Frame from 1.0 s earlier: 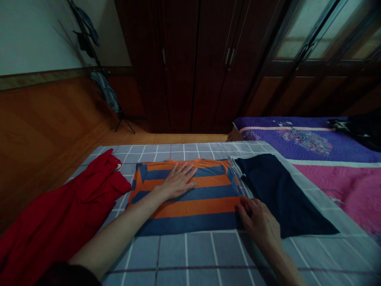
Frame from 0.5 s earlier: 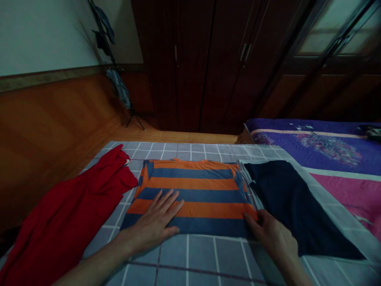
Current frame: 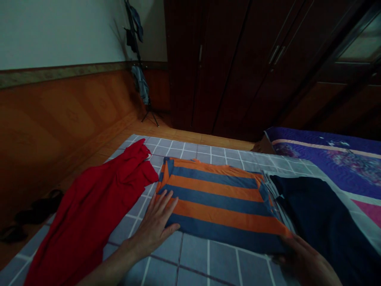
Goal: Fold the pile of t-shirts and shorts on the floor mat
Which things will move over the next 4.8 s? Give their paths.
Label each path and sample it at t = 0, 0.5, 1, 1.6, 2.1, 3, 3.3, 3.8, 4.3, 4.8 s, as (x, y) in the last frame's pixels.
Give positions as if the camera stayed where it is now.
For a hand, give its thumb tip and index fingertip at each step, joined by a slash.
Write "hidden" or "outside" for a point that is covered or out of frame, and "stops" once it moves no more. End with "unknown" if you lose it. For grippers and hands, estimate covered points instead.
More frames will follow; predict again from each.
orange and blue striped shirt: (213, 202) (195, 196) (186, 190) (183, 188) (182, 191) (201, 213) (201, 208) stops
left hand: (175, 222)/(178, 199) (152, 190)/(156, 186) (158, 196)/(158, 184) (157, 201)/(156, 186) (155, 206)/(154, 188) (169, 186)/(166, 181) (174, 173)/(171, 171) (175, 174)/(172, 173) (167, 173)/(166, 171) (172, 174)/(176, 173)
right hand: (280, 234)/(276, 230) (224, 184)/(226, 174) (162, 224)/(152, 214) (188, 225)/(181, 222) (209, 228)/(201, 226) (191, 275)/(185, 268) (174, 262)/(172, 261) (175, 261)/(173, 258) (174, 262)/(172, 260) (169, 264)/(169, 256)

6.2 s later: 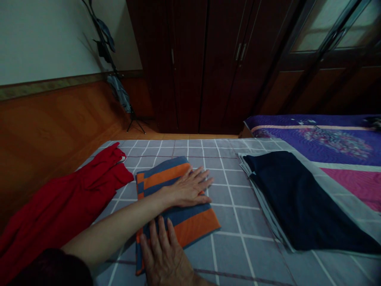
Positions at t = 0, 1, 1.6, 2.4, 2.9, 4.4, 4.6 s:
orange and blue striped shirt: (174, 208) (174, 208) (174, 208) (170, 207) (170, 208) outside (323, 195)
left hand: (209, 199)/(213, 178) (171, 168)/(169, 156) (152, 174)/(151, 165) (140, 175)/(133, 175) (145, 212)/(140, 196) (333, 139)/(305, 115) (307, 190)/(284, 167)
right hand: (136, 269)/(141, 233) outside/(140, 236) outside/(137, 246) (206, 206)/(206, 198) (204, 215)/(206, 215) unknown

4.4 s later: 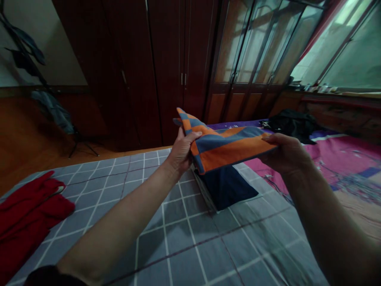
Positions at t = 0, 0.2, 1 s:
orange and blue striped shirt: (225, 145) (224, 169) (221, 177)
left hand: (203, 136)/(196, 125) (213, 168)/(205, 158) (213, 183)/(202, 170)

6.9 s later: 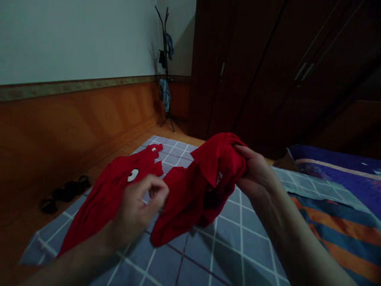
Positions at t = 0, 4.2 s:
left hand: (168, 191)/(169, 193) (196, 82)/(196, 88)

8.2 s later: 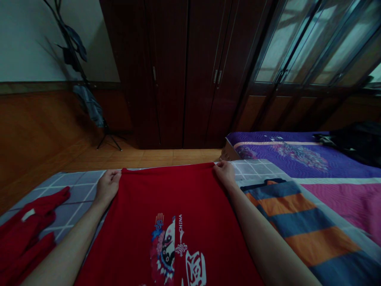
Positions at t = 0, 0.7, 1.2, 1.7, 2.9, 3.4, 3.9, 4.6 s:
left hand: (121, 173)/(121, 174) (127, 177)/(125, 178) (131, 177)/(128, 168) (131, 175)/(130, 175) (119, 171)/(120, 173) (124, 178)/(121, 181) (129, 180)/(127, 169) (128, 180)/(132, 170)
right hand: (217, 166)/(216, 167) (208, 171)/(206, 170) (207, 168)/(206, 168) (199, 174)/(198, 175) (215, 161)/(214, 164) (216, 165)/(217, 167) (208, 167)/(215, 174) (214, 166)/(217, 169)

